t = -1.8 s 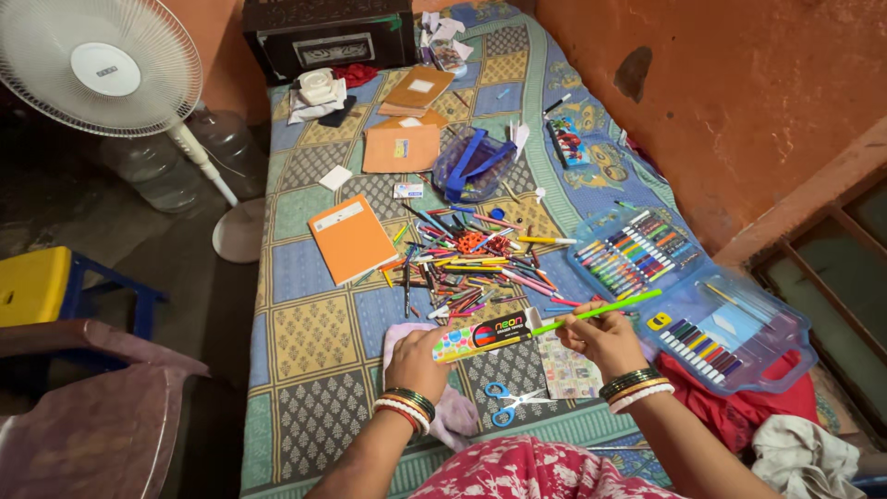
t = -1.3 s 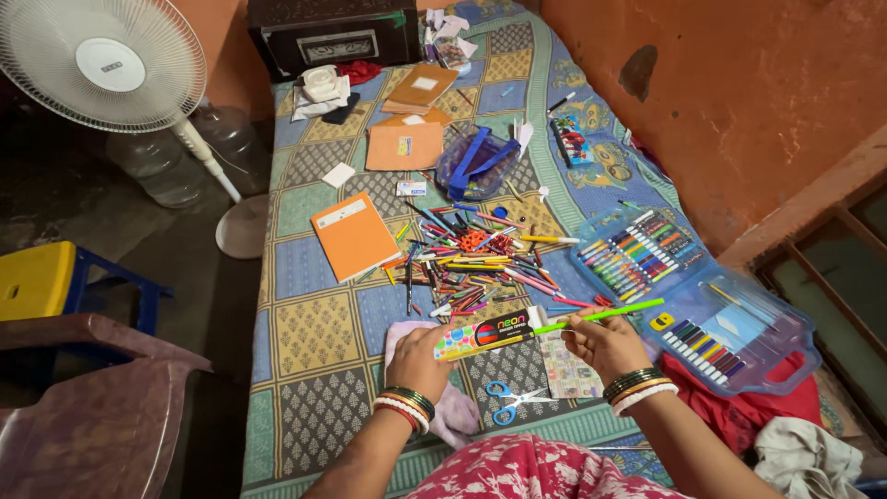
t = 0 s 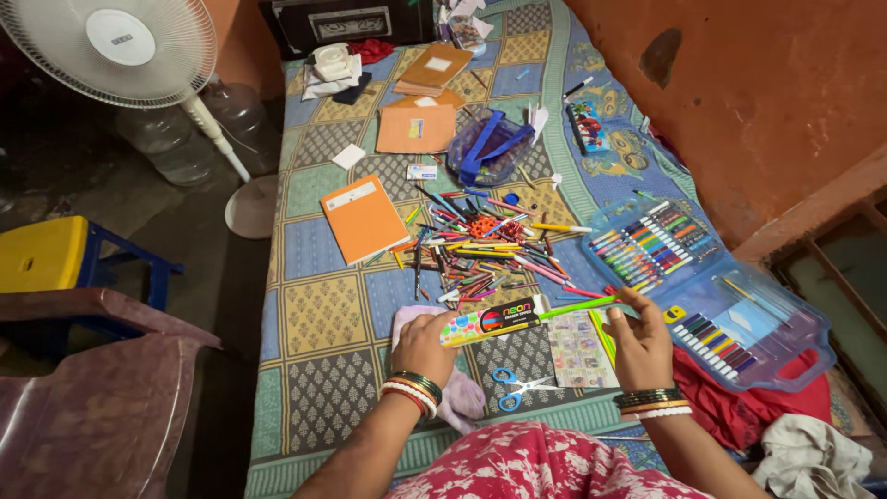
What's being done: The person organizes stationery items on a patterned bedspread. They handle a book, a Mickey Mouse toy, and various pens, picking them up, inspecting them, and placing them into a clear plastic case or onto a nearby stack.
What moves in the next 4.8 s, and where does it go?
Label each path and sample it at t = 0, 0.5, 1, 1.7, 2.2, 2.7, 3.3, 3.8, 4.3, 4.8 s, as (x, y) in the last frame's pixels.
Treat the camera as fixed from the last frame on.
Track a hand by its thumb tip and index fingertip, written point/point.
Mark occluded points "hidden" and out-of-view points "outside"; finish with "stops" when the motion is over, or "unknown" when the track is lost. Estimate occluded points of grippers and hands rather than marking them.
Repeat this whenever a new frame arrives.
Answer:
neon pencil box: (493, 320) (493, 321) (495, 320) (499, 323) (499, 322) (506, 326) (508, 318) (510, 322) (514, 317) (522, 319)
neon green pencil: (571, 308) (564, 313) (560, 315) (549, 321) hidden hidden hidden hidden hidden hidden
neon pink pencil: (589, 294) (589, 294) (589, 294) (589, 294) (589, 294) (589, 294) (589, 294) (587, 297) (584, 316) (632, 312)
left hand: (456, 350)/(453, 314) (457, 349)/(454, 314) (459, 349)/(454, 313) (462, 350)/(457, 314) (468, 353)/(462, 315) (475, 350)/(474, 315) (486, 343)/(478, 309) (490, 349)/(479, 314) (496, 345)/(485, 310) (501, 350)/(489, 315)
right hand: (613, 310)/(621, 291) (599, 317)/(603, 298) (586, 327)/(587, 309) (560, 347)/(557, 322) (628, 332)/(629, 317) (653, 374)/(655, 373) (613, 381)/(617, 379) (581, 334)/(580, 319) (587, 340)/(583, 341) (605, 342)/(607, 335)

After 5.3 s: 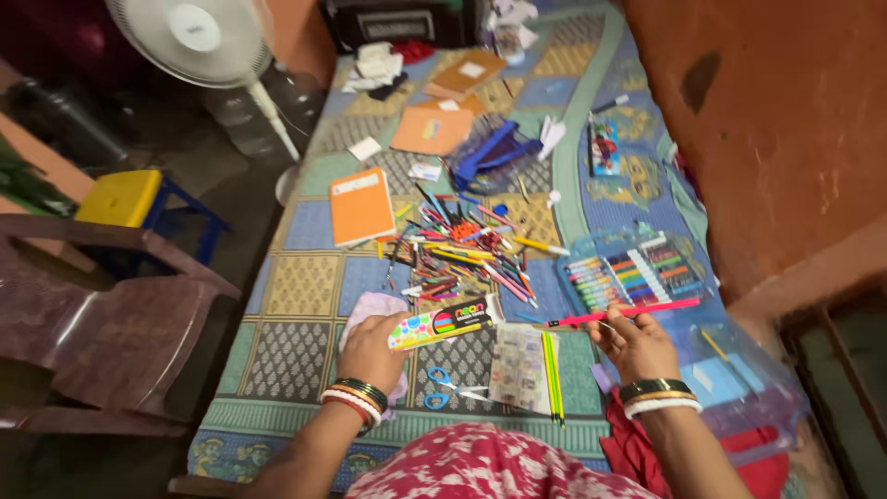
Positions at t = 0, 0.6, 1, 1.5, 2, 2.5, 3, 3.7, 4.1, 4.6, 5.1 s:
neon pencil box: (443, 323) (455, 309) (455, 304) (457, 304) (454, 308) (447, 310) (446, 312) (449, 308) stops
neon pink pencil: (624, 312) (589, 293) (582, 286) (573, 287) (559, 294) (540, 307) (527, 304) (498, 306) (492, 309) (491, 308) hidden
left hand: (409, 351)/(406, 315) (420, 340)/(415, 301) stops
right hand: (615, 312)/(614, 313) (587, 287)/(584, 281) (578, 281)/(576, 275) (569, 284)/(567, 277) (548, 295)/(545, 289) (561, 297)/(584, 275) (579, 284)/(605, 276) (539, 291)/(548, 289) (523, 300)/(527, 302) (524, 305)/(524, 299) (520, 314)/(512, 303)

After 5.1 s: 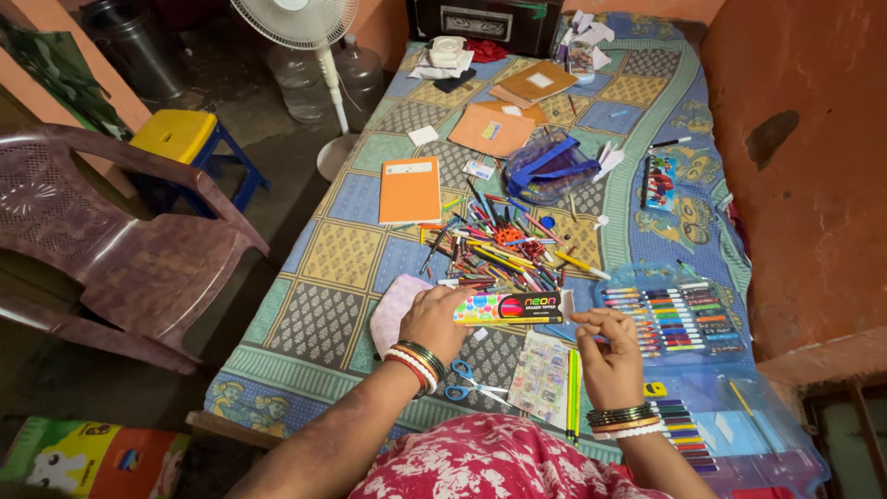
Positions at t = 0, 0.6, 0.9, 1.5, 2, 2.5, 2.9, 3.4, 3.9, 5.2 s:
neon pencil box: (511, 306) (518, 299) (515, 301) (491, 318) (456, 316) (454, 318) (468, 315) (463, 311) (441, 312) (449, 307)
neon yellow pencil: (579, 395) (579, 395) (579, 395) (579, 395) (579, 395) (588, 392) (602, 403) (664, 436) (630, 420) (559, 360)
left hand: (470, 329)/(472, 292) (453, 300)/(476, 269) (451, 304)/(472, 272) (440, 326)/(456, 294) (425, 324)/(430, 289) (427, 327)/(432, 291) (440, 320)/(446, 286) (425, 312)/(441, 281) (398, 314)/(414, 279) (401, 309)/(418, 276)
right hand: (579, 331)/(573, 319) (576, 328)/(574, 311) (593, 326)/(588, 311) (651, 390)/(656, 382) (573, 427)/(578, 425) (561, 434)/(568, 430) (566, 437)/(574, 441) (620, 432)/(626, 432) (624, 410)/(624, 404) (565, 355)/(572, 346)

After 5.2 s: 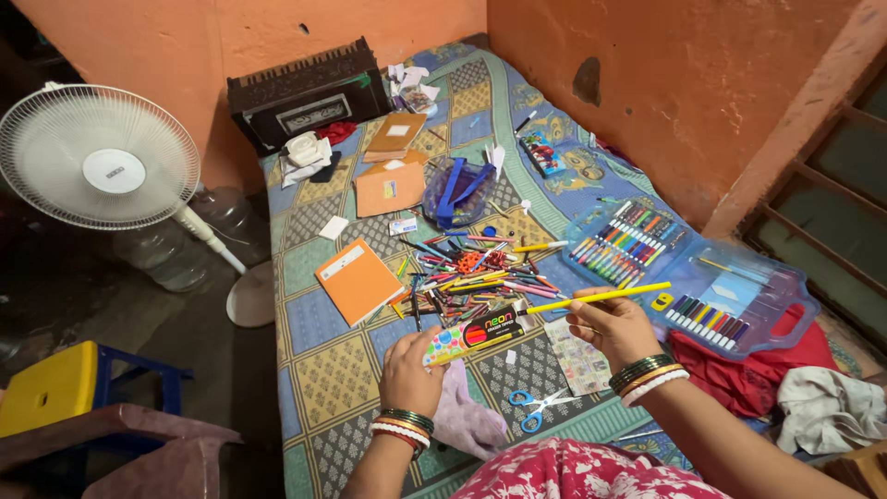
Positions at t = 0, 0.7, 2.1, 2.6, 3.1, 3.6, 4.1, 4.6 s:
neon pencil box: (475, 334) (481, 341) (483, 350) (483, 351) (484, 350) (474, 348) stops
neon yellow pencil: (596, 298) (579, 307) (564, 316) (552, 321) (548, 321) (533, 319) stops
left hand: (439, 365)/(435, 327) (440, 367)/(443, 330) (449, 374)/(445, 341) (446, 376)/(445, 343) (448, 376)/(445, 344) (441, 380)/(437, 345) stops
right hand: (581, 306)/(579, 298) (555, 320)/(552, 314) (577, 310)/(594, 302) (561, 318)/(579, 310) (547, 322)/(565, 317) (561, 324)/(567, 310) (564, 331)/(560, 316) (556, 342)/(551, 318)

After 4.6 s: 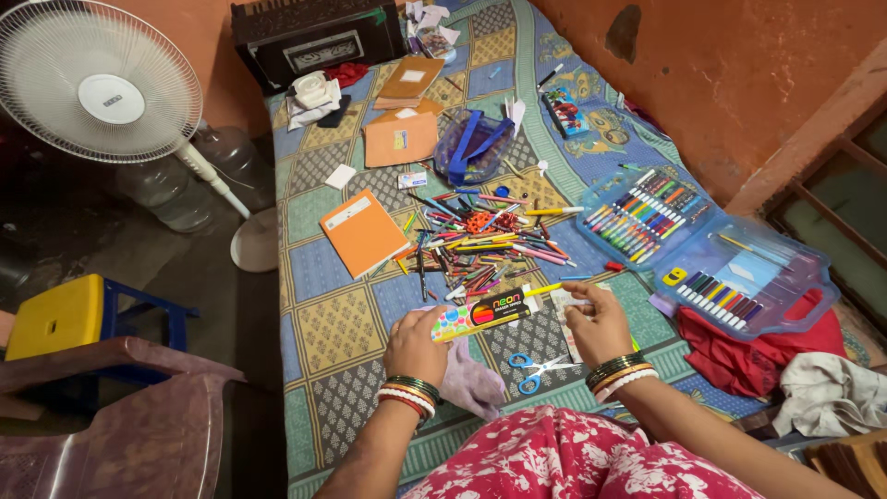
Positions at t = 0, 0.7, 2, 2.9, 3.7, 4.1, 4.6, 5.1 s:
neon pencil box: (482, 313) (495, 318) (502, 320) (492, 327) (510, 322) (513, 323) (511, 319) (487, 313)
neon green pencil: hidden (616, 320) (616, 320) (616, 320) (616, 320) (614, 317) (631, 320) (670, 299)
left hand: (447, 343)/(444, 308) (458, 341)/(456, 308) (462, 350)/(455, 318) (456, 356)/(447, 323) (480, 347)/(471, 316) (486, 347)/(475, 317) (482, 344)/(471, 315) (456, 342)/(445, 311)
right hand: (568, 311)/(564, 286) (549, 331)/(542, 307) (549, 323)/(552, 309) (655, 319)/(660, 311) (640, 379)/(642, 377) (620, 374)/(628, 366) (623, 375)/(632, 371) (636, 329)/(643, 325)

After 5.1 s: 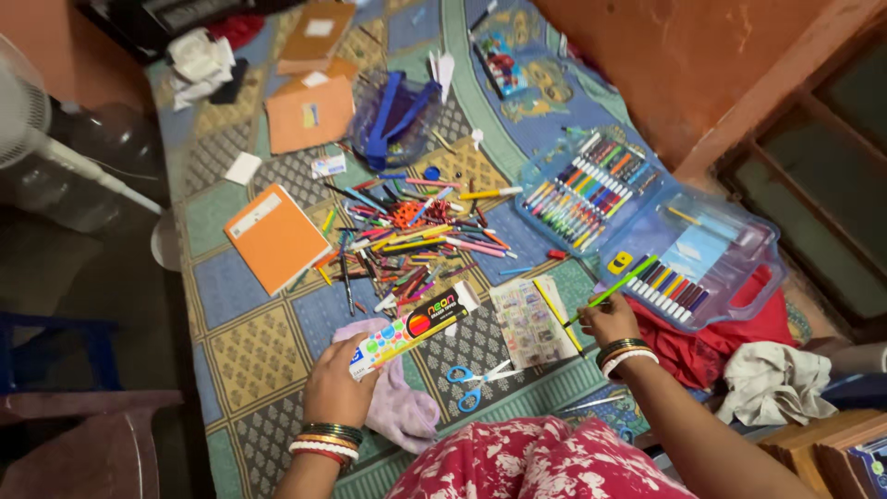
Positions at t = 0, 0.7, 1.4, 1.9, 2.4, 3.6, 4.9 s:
neon pencil box: (412, 330) (396, 345) (404, 344) stops
neon green pencil: (613, 288) (575, 293) (550, 312) (533, 315) (526, 310) (498, 313) (457, 337)
left hand: (378, 370)/(363, 335) (349, 386)/(330, 349) (355, 384)/(340, 349) (358, 384)/(345, 347) stops
right hand: (583, 308)/(591, 302) (561, 285)/(557, 277) (533, 294)/(532, 287) (520, 302)/(519, 296) (506, 303)/(504, 298) (560, 273)/(571, 263) (504, 325)/(493, 312)

